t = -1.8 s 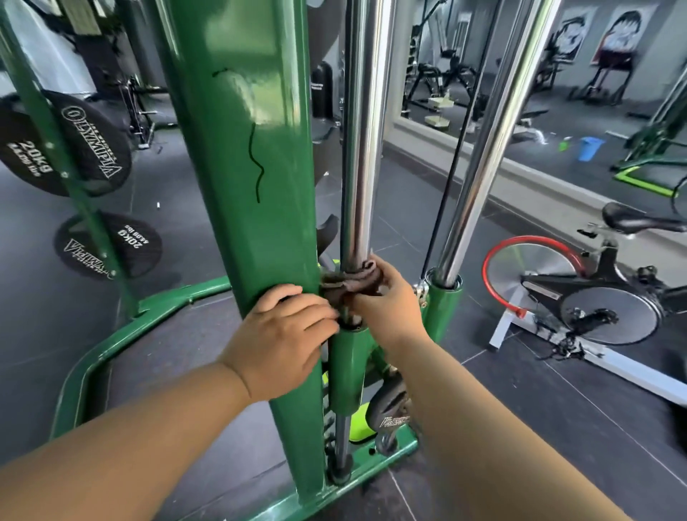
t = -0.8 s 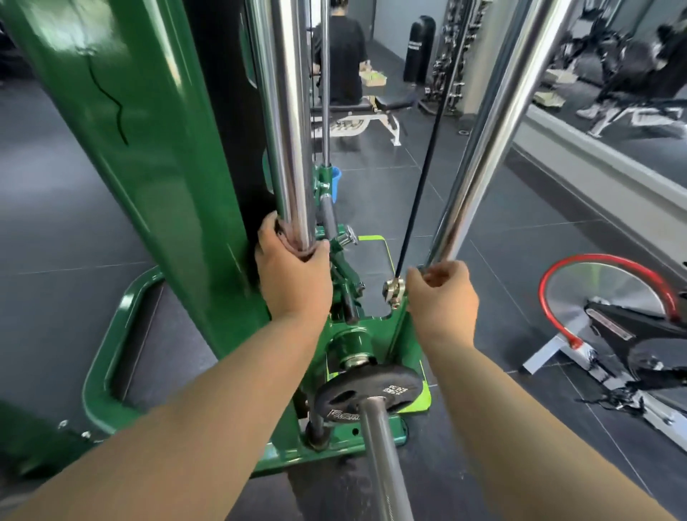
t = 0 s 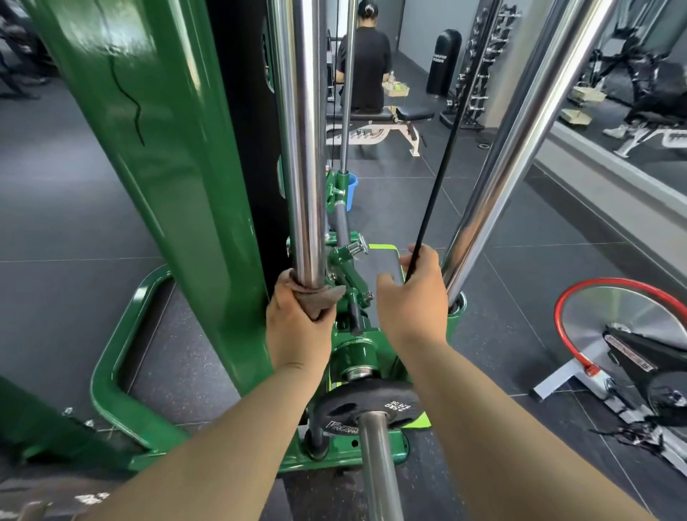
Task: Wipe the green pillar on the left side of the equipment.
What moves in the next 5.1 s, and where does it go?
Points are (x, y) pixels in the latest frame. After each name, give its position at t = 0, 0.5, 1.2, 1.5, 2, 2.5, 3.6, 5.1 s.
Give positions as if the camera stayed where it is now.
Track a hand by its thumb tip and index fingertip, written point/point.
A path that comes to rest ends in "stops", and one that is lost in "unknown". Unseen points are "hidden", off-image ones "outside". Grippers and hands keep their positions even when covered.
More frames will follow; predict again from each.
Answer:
brown cleaning cloth: (317, 299) (323, 268) (311, 283) (313, 285) (304, 223) (280, 25) hidden hidden
left hand: (336, 299)/(293, 273) (314, 295)/(287, 236) (204, 276)/(210, 262) (244, 308)/(252, 308) (227, 270)/(229, 242) (73, 60)/outside unknown
right hand: (390, 271)/(404, 248) (357, 297)/(348, 302) (340, 241)/(309, 259) (330, 289)/(310, 248) (282, 230)/(312, 205) (255, 29)/(293, 6) unknown

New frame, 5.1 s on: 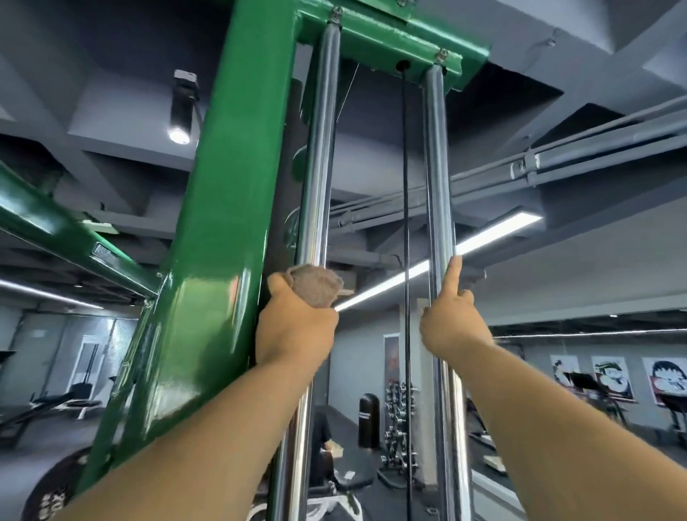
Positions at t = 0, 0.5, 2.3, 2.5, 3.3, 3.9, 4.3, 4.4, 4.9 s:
brown cleaning cloth: (315, 285) (333, 211) hidden (334, 135) (317, 169) (309, 204) (317, 207) (308, 214) (306, 280)
left hand: (320, 306)/(292, 275) (336, 209)/(301, 190) unknown
right hand: (432, 307)/(452, 253) (439, 322)/(465, 259) (408, 207)/(421, 159) (406, 192)/(411, 148) (333, 161)/(337, 170) (320, 194)/(320, 143) (342, 164)/(339, 151) (338, 163)/(342, 166) (351, 246)/(352, 253)

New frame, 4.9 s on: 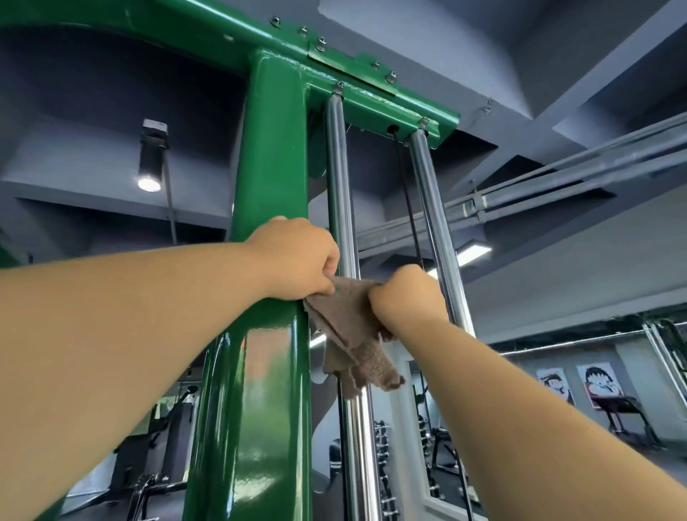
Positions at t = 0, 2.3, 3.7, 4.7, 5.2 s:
brown cleaning cloth: (352, 328) (328, 133) (340, 303) (345, 279) (343, 301)
left hand: (342, 282)/(328, 275) (304, 146)/(289, 110) (290, 244)/(308, 248) (364, 289)/(333, 274) (367, 314)/(326, 287)
right hand: (387, 291)/(392, 297) (315, 122)/(312, 122) (313, 270)/(330, 271) (433, 306)/(423, 293) (450, 349)/(464, 335)

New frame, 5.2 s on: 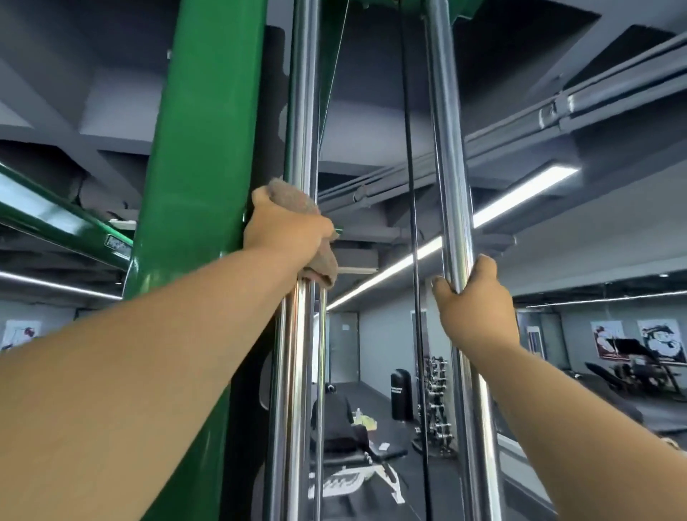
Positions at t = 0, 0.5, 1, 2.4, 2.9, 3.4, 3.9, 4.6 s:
brown cleaning cloth: (306, 220) (298, 326) (302, 396) outside outside outside outside outside
left hand: (332, 234)/(288, 205) (325, 339)/(293, 313) (325, 393)/(288, 368) outside outside outside outside outside
right hand: (444, 278)/(469, 262) (447, 320)/(482, 274) (414, 419)/(430, 345) outside outside outside outside outside

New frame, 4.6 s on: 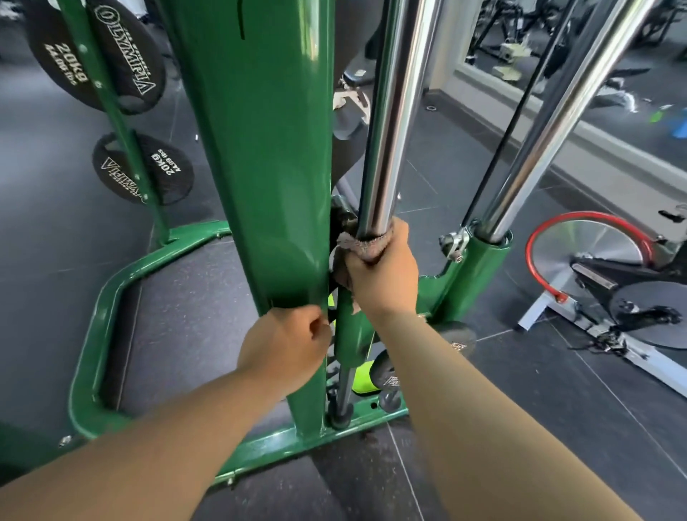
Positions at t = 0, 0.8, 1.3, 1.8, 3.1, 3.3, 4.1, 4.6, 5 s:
brown cleaning cloth: (357, 256) (355, 304) (356, 318) (363, 305) (378, 311) (367, 312) (346, 352) (348, 351) (351, 383)
left hand: (322, 318)/(320, 338) (313, 334)/(327, 313) (318, 331)/(334, 315) (321, 323)/(337, 317) (310, 319)/(323, 306) (312, 320)/(323, 305) (323, 307)/(342, 298) (328, 322)/(340, 306) (328, 324)/(341, 315)
right hand: (348, 251)/(372, 232) (384, 292)/(404, 259) (375, 303)/(378, 288) (373, 296)/(383, 277) (344, 312)/(381, 297) (351, 320)/(391, 295) (345, 347)/(380, 333) (340, 345)/(378, 335) (360, 370)/(360, 364)

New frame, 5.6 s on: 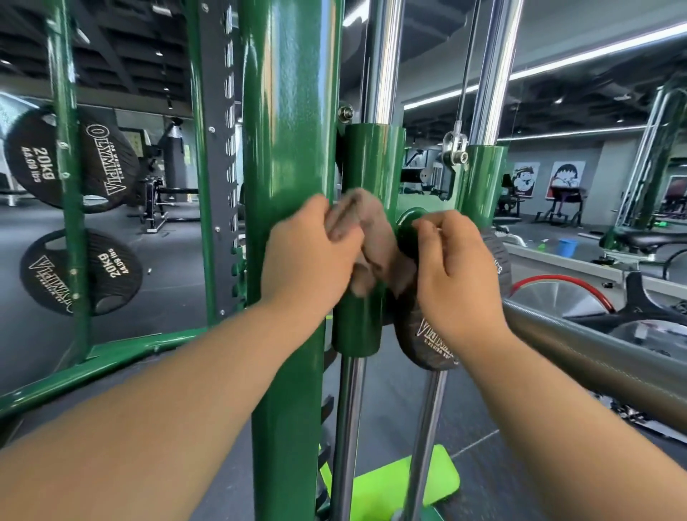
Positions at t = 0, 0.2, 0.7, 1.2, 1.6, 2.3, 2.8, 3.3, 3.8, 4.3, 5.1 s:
brown cleaning cloth: (370, 238) (375, 203) (363, 275) (372, 192) (358, 318) (364, 343) (361, 377) (359, 415) (367, 405) (367, 395) (362, 359)
left hand: (356, 232)/(340, 244) (340, 182)/(346, 156) (373, 303)/(353, 256) (371, 225)/(357, 166) (357, 363)/(342, 311) (310, 367)/(329, 353) (320, 392)/(322, 371) (341, 437)/(351, 403) (343, 392)/(345, 397) (326, 398)/(336, 383) (375, 352)/(354, 339)
right hand: (421, 227)/(409, 236) (424, 232)/(419, 232) (405, 274)/(396, 273) (435, 270)/(411, 279) (403, 389)/(392, 394) (371, 337)/(375, 329) (376, 365)/(373, 348) (361, 390)/(358, 379) (381, 447)/(372, 373) (390, 405)/(395, 403) (391, 405)/(382, 385)

